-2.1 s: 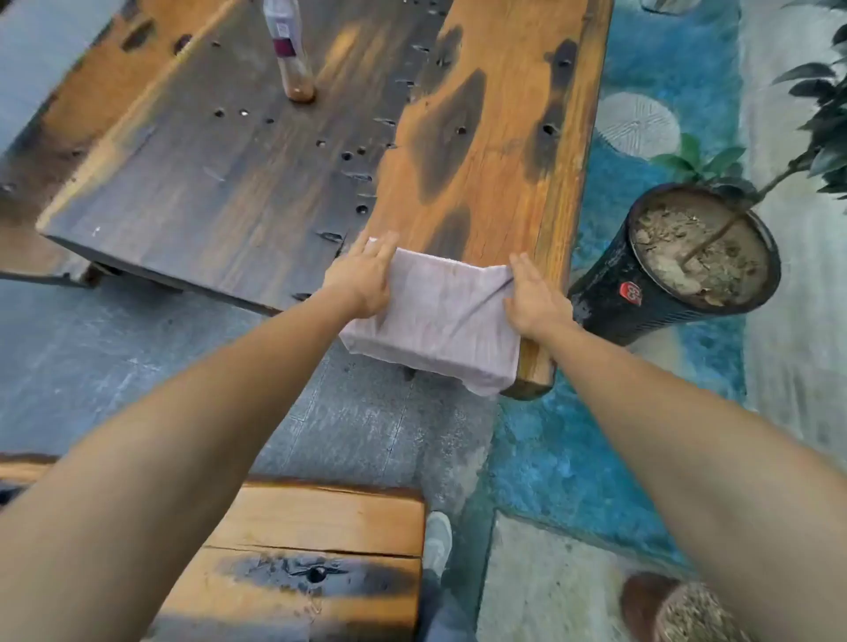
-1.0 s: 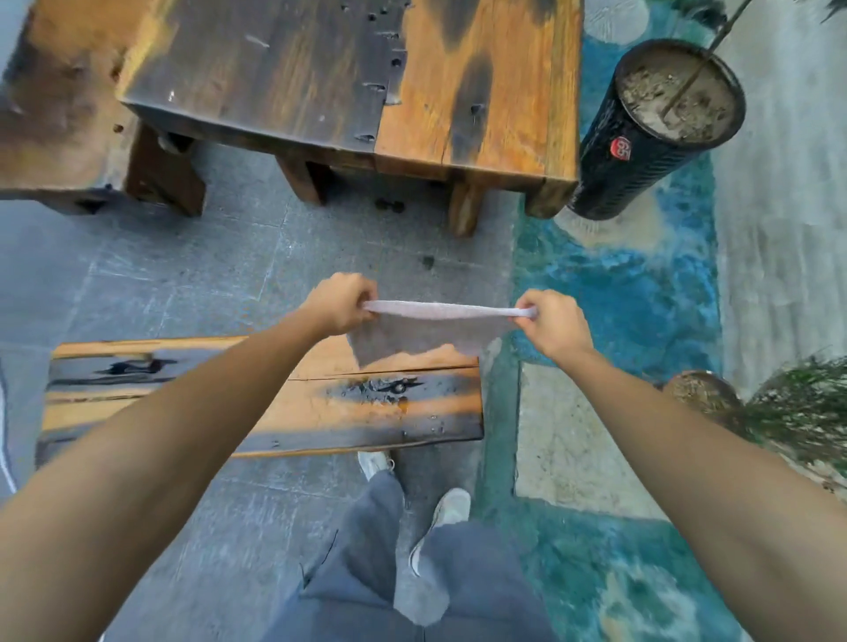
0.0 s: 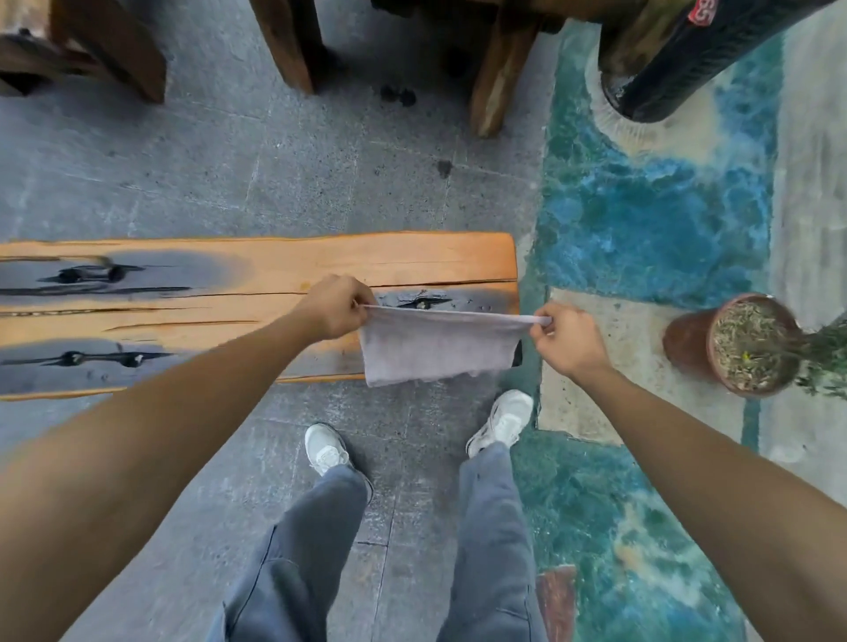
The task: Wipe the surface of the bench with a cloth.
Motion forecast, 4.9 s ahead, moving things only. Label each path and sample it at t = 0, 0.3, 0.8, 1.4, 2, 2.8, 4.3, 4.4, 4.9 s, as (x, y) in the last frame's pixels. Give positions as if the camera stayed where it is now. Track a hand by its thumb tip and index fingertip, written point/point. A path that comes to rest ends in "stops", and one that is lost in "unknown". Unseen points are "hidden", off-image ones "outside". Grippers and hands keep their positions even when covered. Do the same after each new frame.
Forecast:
light gray-lilac cloth: (439, 344) (440, 309) (442, 304) (207, 304) (136, 334) (429, 277) (265, 333) (199, 331) (38, 352)
left hand: (355, 312)/(370, 313) (363, 247)/(375, 244) (442, 298)/(431, 268) (181, 289)/(166, 261) (132, 323)/(104, 298) (444, 258)/(441, 235) (247, 336)/(240, 308) (175, 333)/(167, 305) (12, 358)/outside
right hand: (542, 327)/(537, 328) (517, 250)/(513, 239) (453, 292)/(456, 263) (199, 284)/(202, 253) (142, 317)/(130, 290) (454, 258)/(462, 233) (267, 316)/(277, 289) (200, 318)/(213, 290) (15, 348)/outside

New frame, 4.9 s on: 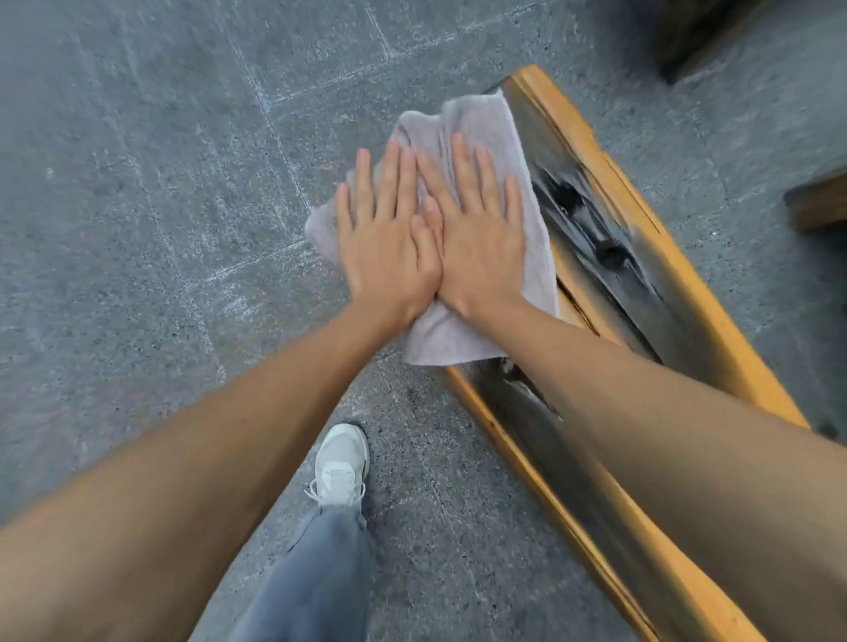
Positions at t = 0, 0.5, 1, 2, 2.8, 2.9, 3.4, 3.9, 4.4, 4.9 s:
light gray-lilac cloth: (439, 232) (527, 305) (502, 194) (495, 178) outside outside outside outside outside outside
left hand: (420, 214)/(404, 161) (539, 264)/(539, 209) (528, 96)/(511, 59) (478, 109)/(457, 145) outside outside outside outside outside outside
right hand: (435, 205)/(433, 155) (538, 268)/(560, 219) (529, 97)/(557, 58) (564, 112)/(584, 160) outside outside outside outside outside outside

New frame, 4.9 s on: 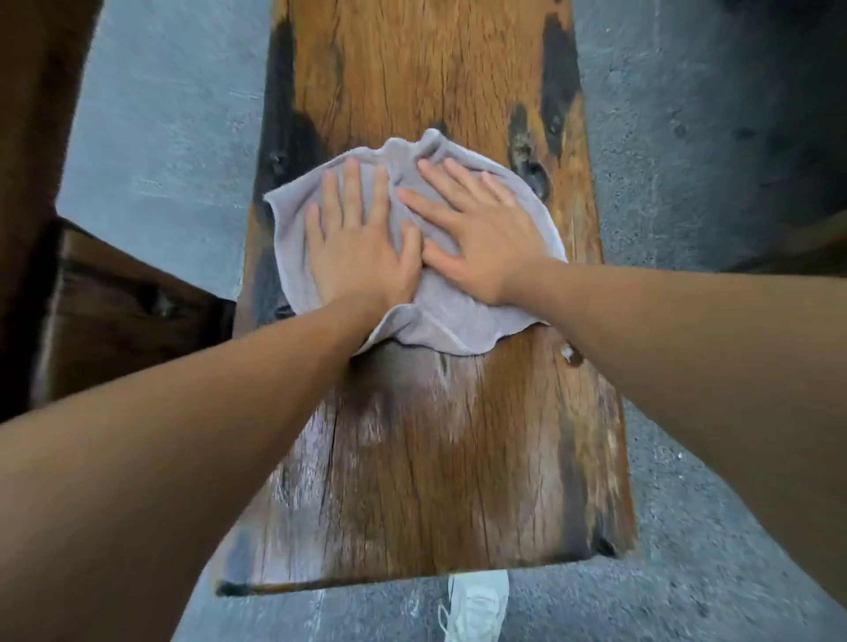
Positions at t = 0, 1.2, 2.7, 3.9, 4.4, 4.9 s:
light gray-lilac cloth: (413, 245) (493, 209) (405, 77) (486, 18) outside outside
left hand: (407, 223)/(372, 172) (487, 161)/(460, 109) (388, 46)/(348, 7) outside outside outside
right hand: (425, 234)/(408, 189) (517, 187)/(519, 132) (414, 37)/outside (506, 6)/outside outside outside

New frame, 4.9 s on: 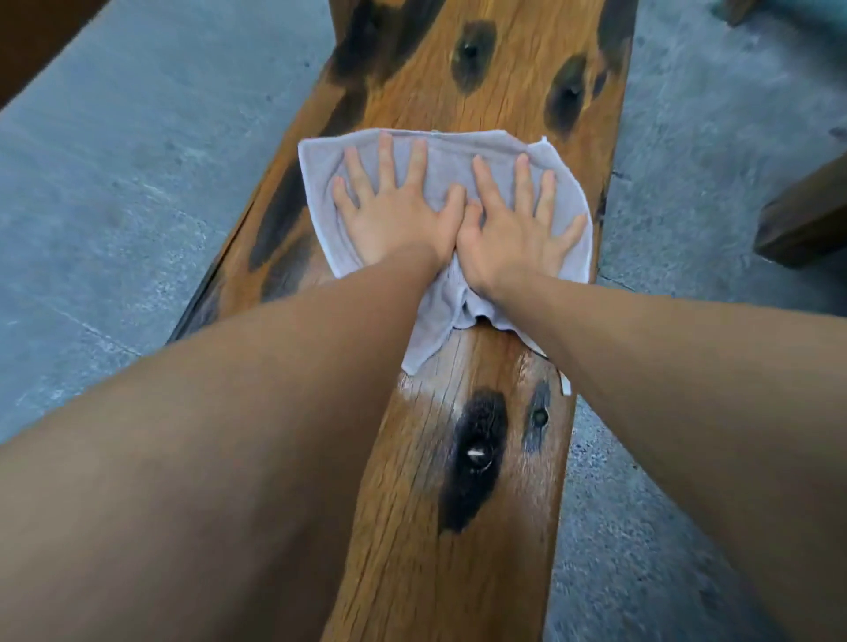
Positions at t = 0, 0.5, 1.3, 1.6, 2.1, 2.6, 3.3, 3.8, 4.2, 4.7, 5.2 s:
light gray-lilac cloth: (450, 238) (346, 528) (340, 205) (357, 178) (447, 406) (474, 82) (499, 222) (510, 35) (486, 37) (448, 142) outside
left hand: (454, 190)/(415, 145) (326, 514)/(262, 447) (309, 163)/(280, 131) (332, 151)/(304, 119) (457, 367)/(436, 299) (469, 38)/(451, 8) (494, 201)/(479, 153) outside (479, 19)/outside (445, 118)/(413, 82) outside
right hand: (480, 204)/(484, 163) (367, 522)/(376, 441) (332, 163)/(336, 120) (354, 151)/(358, 108) (476, 372)/(493, 309) (488, 49)/(491, 15) (532, 211)/(544, 170) (525, 5)/outside (497, 16)/outside (448, 114)/(433, 78) outside

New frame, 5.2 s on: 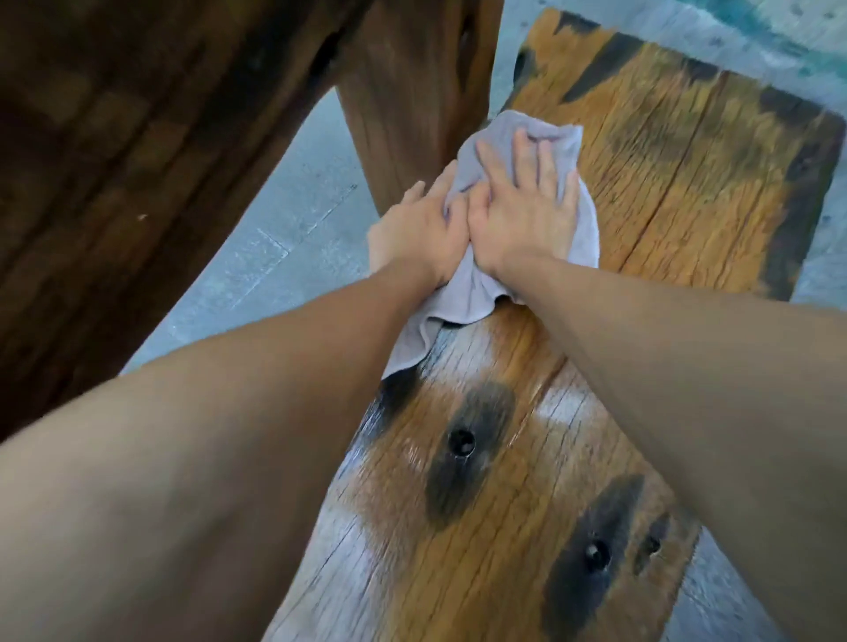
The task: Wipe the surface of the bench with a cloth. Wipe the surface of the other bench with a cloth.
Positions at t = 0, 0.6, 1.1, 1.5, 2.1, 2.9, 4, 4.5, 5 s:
light gray-lilac cloth: (474, 238) (545, 493) (620, 151) (630, 103) (658, 312) (687, 123) (594, 80) outside outside
left hand: (454, 191)/(456, 164) (545, 473)/(550, 409) (638, 115)/(617, 70) (649, 61)/(612, 34) (686, 288)/(669, 224) (655, 85)/(615, 44) (582, 6)/(553, 33) outside outside
right hand: (485, 183)/(488, 143) (578, 469)/(621, 412) (653, 121)/(654, 79) (665, 80)/(669, 52) (715, 313)/(751, 269) (705, 99)/(695, 60) (641, 1)/(631, 40) outside outside

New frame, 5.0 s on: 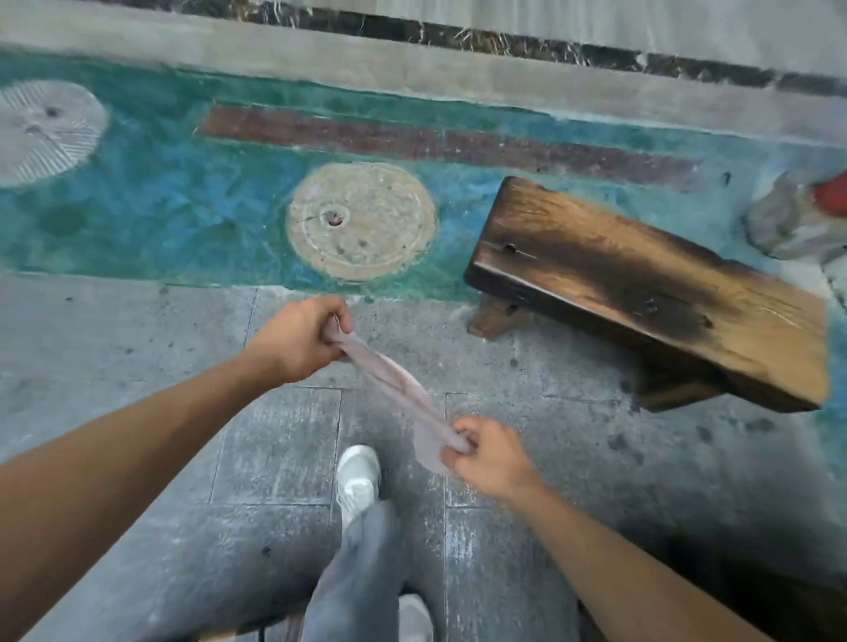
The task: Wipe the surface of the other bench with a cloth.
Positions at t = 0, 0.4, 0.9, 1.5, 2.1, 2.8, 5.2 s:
light gray-lilac cloth: (404, 394) (443, 291) (545, 185) (556, 232) (610, 256) (784, 344) (732, 320)
left hand: (343, 357)/(342, 337) (396, 246)/(394, 227) (530, 120)/(534, 127) (543, 215)/(563, 207) (603, 247)/(616, 229) (802, 332)/(822, 339) (747, 304)/(750, 295)
right hand: (447, 457)/(450, 458) (502, 328)/(512, 341) (593, 219)/(599, 241) (542, 227)/(566, 221) (612, 261)/(617, 245) (789, 339)/(815, 348) (744, 317)/(769, 324)

